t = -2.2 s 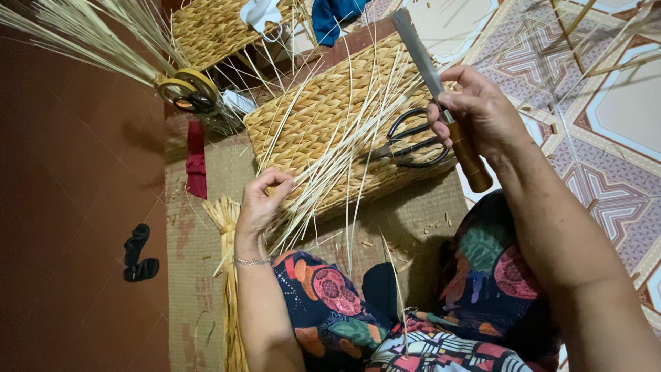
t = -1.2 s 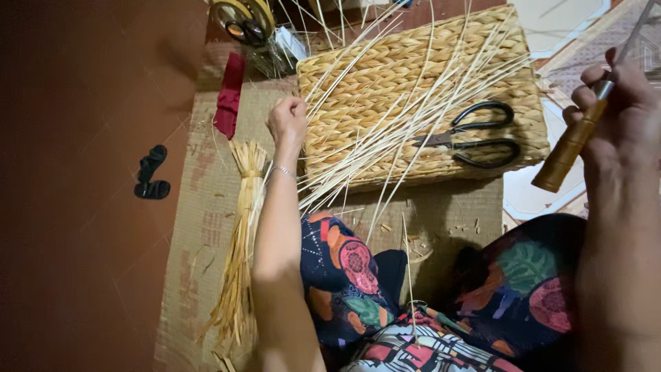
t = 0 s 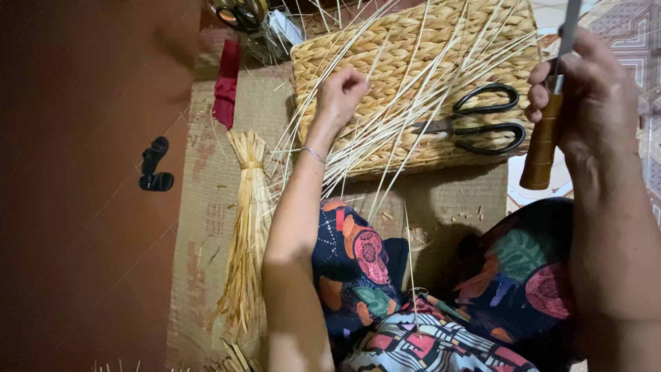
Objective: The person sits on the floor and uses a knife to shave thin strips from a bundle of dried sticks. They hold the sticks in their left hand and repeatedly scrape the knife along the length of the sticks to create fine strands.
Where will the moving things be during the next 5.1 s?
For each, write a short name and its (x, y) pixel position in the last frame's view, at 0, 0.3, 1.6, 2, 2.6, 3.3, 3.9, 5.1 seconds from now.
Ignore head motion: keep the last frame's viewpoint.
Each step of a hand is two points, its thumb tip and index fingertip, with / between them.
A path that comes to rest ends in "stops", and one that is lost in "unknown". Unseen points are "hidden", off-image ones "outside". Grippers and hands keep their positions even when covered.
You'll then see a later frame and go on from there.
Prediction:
knife with wooden handle: (557, 83) (461, 110) (474, 117) (509, 99) (571, 70) (452, 128) (481, 114) (613, 69)
thin dried strip: (370, 74) (407, 78) (406, 125) (387, 125) (351, 111) (404, 117) (398, 129) (313, 95)
left hand: (365, 88)/(366, 87) (401, 89)/(408, 82) (393, 127)/(399, 127) (374, 128)/(378, 128) (342, 114)/(345, 112) (394, 122)/(398, 115) (387, 133)/(391, 130) (309, 104)/(311, 99)
right hand: (562, 66)/(553, 35) (465, 100)/(445, 64) (477, 104)/(464, 84) (510, 87)/(504, 63) (584, 47)/(590, 28) (451, 114)/(433, 88) (479, 95)/(466, 75) (635, 61)/(616, 73)

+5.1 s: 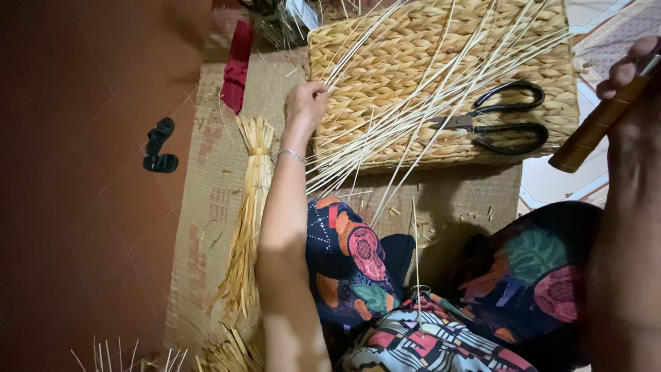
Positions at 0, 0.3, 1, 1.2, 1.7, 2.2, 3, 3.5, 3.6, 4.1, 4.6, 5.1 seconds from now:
knife with wooden handle: (646, 70) (623, 67) (572, 74) (539, 94) (482, 119) (542, 111) (537, 126) (547, 103) (537, 102) (486, 105) (455, 107) (486, 88)
short dried strip: hidden hidden (335, 64) (318, 73) (376, 68) hidden hidden hidden hidden hidden hidden hidden
thin dried strip: hidden hidden hidden hidden hidden hidden (411, 127) (411, 86) (401, 73) (365, 116) (379, 85) (415, 101)
left hand: (324, 93)/(325, 89) (355, 93)/(348, 96) (338, 65)/(338, 66) (308, 64)/(300, 63) (344, 77)/(341, 72) (381, 108)/(381, 111) (409, 134)/(405, 133) (388, 122)/(383, 124) (379, 110)/(376, 112) (357, 119)/(362, 121) (362, 115)/(362, 114) (363, 123)/(362, 124)
right hand: outside/(649, 75) (641, 59)/(619, 73) (584, 54)/(571, 21) (543, 63)/(524, 48) (475, 93)/(459, 61) (533, 81)/(525, 64) (541, 108)/(521, 78) (556, 84)/(540, 59) (544, 82)/(526, 60) (491, 90)/(467, 73) (451, 93)/(433, 73) (489, 65)/(474, 38)

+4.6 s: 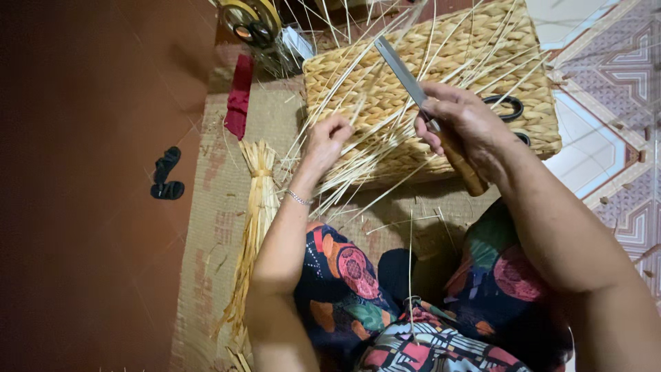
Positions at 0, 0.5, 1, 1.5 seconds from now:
knife with wooden handle: (431, 117) (458, 98) (548, 68) (549, 63)
thin dried strip: (364, 101) (398, 114) (265, 155) (276, 107)
left hand: (350, 129)/(350, 129) (351, 136)/(350, 138) (255, 169)/(259, 165) (272, 146)/(271, 142)
right hand: (425, 104)/(409, 87) (457, 77)/(443, 54) (570, 43)/(573, 16) (555, 52)/(555, 42)

